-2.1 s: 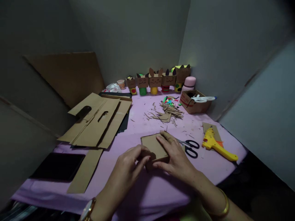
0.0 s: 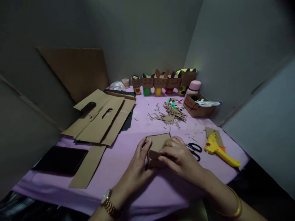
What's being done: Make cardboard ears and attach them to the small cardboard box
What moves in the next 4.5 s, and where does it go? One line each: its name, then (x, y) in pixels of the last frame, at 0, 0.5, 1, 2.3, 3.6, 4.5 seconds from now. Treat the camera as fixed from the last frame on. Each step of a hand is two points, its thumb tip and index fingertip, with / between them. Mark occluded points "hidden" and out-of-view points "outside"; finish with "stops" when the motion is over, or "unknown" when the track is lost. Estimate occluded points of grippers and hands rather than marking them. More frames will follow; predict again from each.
leaf-shaped cardboard ear: hidden hidden hidden (188, 182) (183, 178) (175, 148)
left hand: (153, 166)/(151, 140) (153, 166)/(151, 140) (152, 162)/(146, 136) (183, 184)/(180, 180) (175, 182)/(177, 185) (169, 173)/(168, 176)
right hand: (159, 156)/(158, 158) (161, 156)/(158, 152) (169, 158)/(170, 137) (188, 177)/(185, 180) (190, 182)/(181, 176) (176, 146)/(170, 149)

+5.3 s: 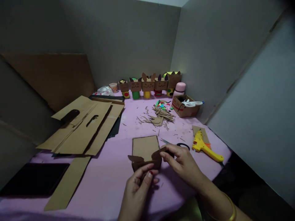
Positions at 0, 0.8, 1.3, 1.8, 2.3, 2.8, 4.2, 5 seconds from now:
leaf-shaped cardboard ear: (159, 153) (159, 152) (159, 152) (164, 158) (160, 179) (164, 185) (160, 185) (166, 187)
black-handled scissors: (179, 145) (179, 145) (179, 145) (179, 145) (175, 146) (173, 146) (179, 156) (181, 155)
left hand: (154, 170)/(154, 165) (154, 174)/(152, 168) (154, 179)/(153, 175) (152, 179)/(152, 176) (162, 180)/(158, 184) (169, 186)/(160, 189) (162, 187)/(159, 177) (156, 177)/(168, 191)
right hand: (161, 153)/(160, 160) (160, 154)/(156, 156) (160, 154)/(158, 148) (165, 155)/(167, 161) (176, 152)/(173, 149) (180, 150)/(177, 149) (181, 164)/(178, 155) (168, 179)/(170, 188)

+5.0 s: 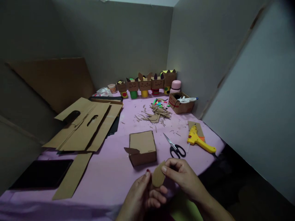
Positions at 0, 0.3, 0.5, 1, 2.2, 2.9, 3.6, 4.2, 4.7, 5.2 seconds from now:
leaf-shaped cardboard ear: (159, 175) (158, 178) (161, 175) (159, 173) (157, 175) (153, 145) (152, 145) stops
left hand: (150, 168)/(162, 179) (161, 180)/(162, 181) (161, 178)/(158, 181) (162, 178)/(160, 180) (159, 180)/(161, 187) (146, 169)/(144, 168) (136, 162)/(130, 163) (140, 158)/(124, 144) (143, 155)/(129, 141) (142, 155)/(127, 143)
right hand: (160, 168)/(163, 176) (160, 170)/(162, 178) (163, 164)/(161, 173) (164, 170)/(166, 180) (160, 162)/(161, 176) (155, 143)/(155, 147) (154, 143)/(154, 149) (154, 145)/(151, 149) (154, 146)/(151, 151) (153, 148)/(151, 145)

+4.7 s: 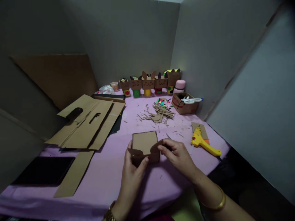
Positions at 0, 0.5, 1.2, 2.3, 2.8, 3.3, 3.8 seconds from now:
left hand: (147, 155)/(133, 140) (146, 156)/(130, 142) (137, 173)/(129, 162) (147, 195)/(151, 199) (138, 150)/(139, 153) (139, 151)/(140, 155) (137, 155)/(133, 142)
right hand: (159, 147)/(156, 151) (158, 149)/(155, 146) (167, 160)/(164, 159) (164, 180)/(160, 180) (156, 147)/(155, 149) (156, 148)/(157, 154) (159, 151)/(158, 146)

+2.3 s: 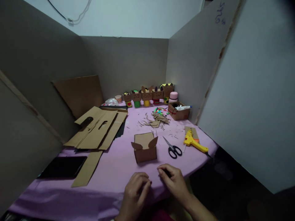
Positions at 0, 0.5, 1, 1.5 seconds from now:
left hand: (147, 180)/(149, 183) (139, 145)/(140, 148) (140, 146)/(141, 150) (138, 150)/(136, 140)
right hand: (160, 168)/(157, 170) (153, 142)/(153, 145) (153, 144)/(154, 148) (155, 146)/(155, 142)

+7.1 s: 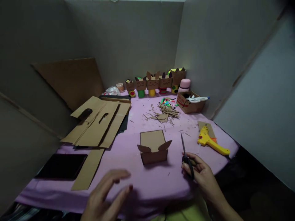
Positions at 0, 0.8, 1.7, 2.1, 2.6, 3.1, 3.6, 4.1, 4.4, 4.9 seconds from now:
leaf-shaped cardboard ear: (144, 149) (144, 149) (157, 194) (159, 195) (161, 197) (164, 197) (172, 205) (168, 198) stops
black-handled scissors: (186, 158) (182, 161) (178, 206) stops
right hand: (182, 164)/(183, 155) (180, 167)/(179, 158) outside/(172, 207) outside/(172, 205) outside/(172, 205) outside/(170, 207) outside/(170, 204) outside/(171, 205) outside/(172, 204) outside/(172, 202)

